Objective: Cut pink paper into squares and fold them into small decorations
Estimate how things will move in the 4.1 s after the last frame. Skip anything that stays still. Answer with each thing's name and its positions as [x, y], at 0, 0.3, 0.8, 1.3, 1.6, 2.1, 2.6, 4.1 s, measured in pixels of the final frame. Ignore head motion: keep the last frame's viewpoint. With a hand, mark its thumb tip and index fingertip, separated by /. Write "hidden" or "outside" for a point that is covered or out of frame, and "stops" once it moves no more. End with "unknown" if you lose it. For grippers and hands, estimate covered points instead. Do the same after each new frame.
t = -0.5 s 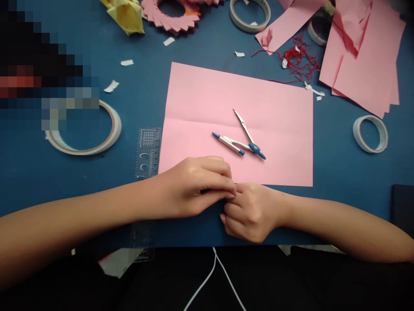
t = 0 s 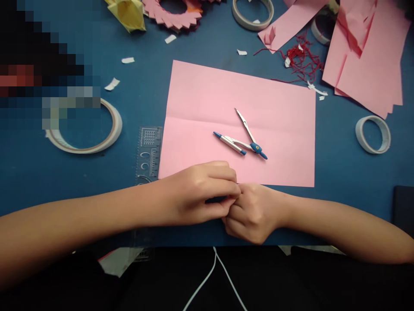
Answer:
left hand: [233, 196]/[235, 206] [234, 197]/[233, 208] [233, 195]/[235, 205] [233, 194]/[236, 203] [232, 191]/[236, 199] [231, 190]/[235, 199] [232, 196]/[237, 205] [233, 177]/[234, 182]

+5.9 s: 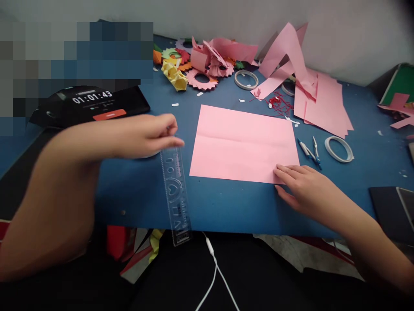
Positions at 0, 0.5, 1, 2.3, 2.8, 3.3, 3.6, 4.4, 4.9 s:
clear plastic ruler: [175, 194] [239, 154] [233, 155] [234, 151] stops
left hand: [181, 145]/[168, 140] [207, 129]/[206, 128] [216, 166]/[214, 156] [206, 163]/[212, 152] stops
right hand: [279, 186]/[273, 174] [269, 171]/[275, 144] [263, 168]/[262, 156] [268, 163]/[266, 151] stops

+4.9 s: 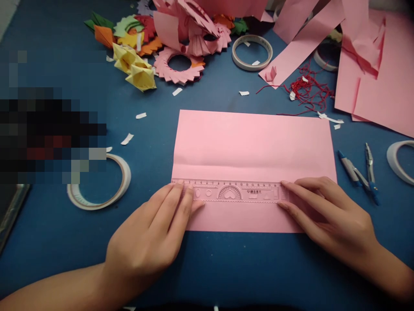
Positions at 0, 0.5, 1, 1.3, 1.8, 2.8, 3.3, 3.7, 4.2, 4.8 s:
clear plastic ruler: [229, 191] [229, 191] [229, 191] [229, 191] [229, 191] [229, 196] [224, 202] [226, 196] [228, 195] [226, 199]
creased pink paper sheet: [254, 168] [254, 168] [254, 168] [254, 168] [254, 168] [254, 168] [254, 168] [259, 156] [259, 156] [257, 160]
left hand: [191, 209]/[192, 192] [189, 207]/[193, 192] [187, 209]/[192, 194] [188, 208]/[194, 193] [199, 215]/[196, 195] [218, 236]/[204, 194] [221, 238]/[194, 194] [220, 232]/[203, 191] [222, 230]/[205, 189] [223, 237]/[198, 192]
right hand: [287, 201]/[283, 184] [287, 200]/[283, 184] [287, 200]/[283, 185] [287, 201]/[283, 184] [288, 200]/[281, 184] [245, 174]/[219, 159] [183, 166]/[183, 169] [198, 132]/[184, 133] [197, 140]/[162, 137] [192, 158]/[175, 160]

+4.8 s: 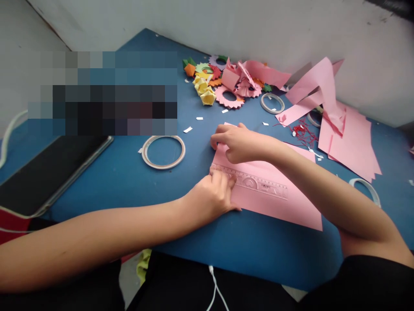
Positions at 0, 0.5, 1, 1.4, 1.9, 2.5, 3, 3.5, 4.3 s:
clear plastic ruler: [249, 183] [232, 176] [233, 179] [239, 179] [233, 176] [248, 182] [250, 182] [250, 183] [285, 196]
creased pink paper sheet: [264, 171] [286, 151] [291, 163] [288, 160] [281, 164] [287, 175] [305, 179] [311, 180] [298, 161]
left hand: [242, 211]/[230, 176] [240, 207]/[231, 178] [242, 206]/[227, 173] [242, 208]/[227, 175] [239, 207]/[232, 175] [237, 208]/[231, 178] [237, 207]/[231, 177] [236, 201]/[232, 178] [261, 190]/[263, 186]
right hand: [231, 152]/[216, 152] [222, 156]/[226, 164] [238, 167]/[239, 179] [247, 173]/[242, 175] [266, 189]/[254, 187] [309, 212]/[301, 212] [336, 222]/[332, 221] [350, 226]/[345, 223] [348, 181]/[347, 181]

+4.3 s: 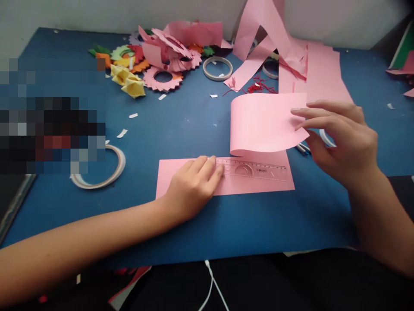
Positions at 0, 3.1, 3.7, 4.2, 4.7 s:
clear plastic ruler: [243, 168] [243, 166] [257, 185] [261, 187] [262, 186]
creased pink paper sheet: [265, 124] hidden [273, 127] [276, 125] [275, 123]
left hand: [217, 171]/[220, 166] [226, 186]/[227, 166] [256, 192]/[251, 177] [266, 201]/[260, 174] [268, 201]/[261, 168]

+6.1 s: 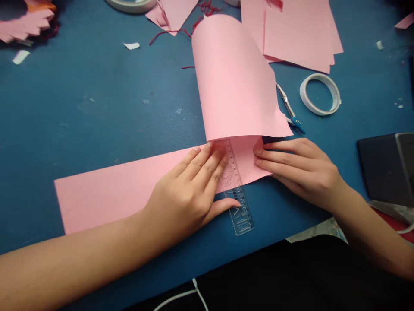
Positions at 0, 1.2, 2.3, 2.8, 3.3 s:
clear plastic ruler: [232, 177] [224, 188] hidden hidden hidden
creased pink paper sheet: [234, 86] outside hidden hidden [228, 71]

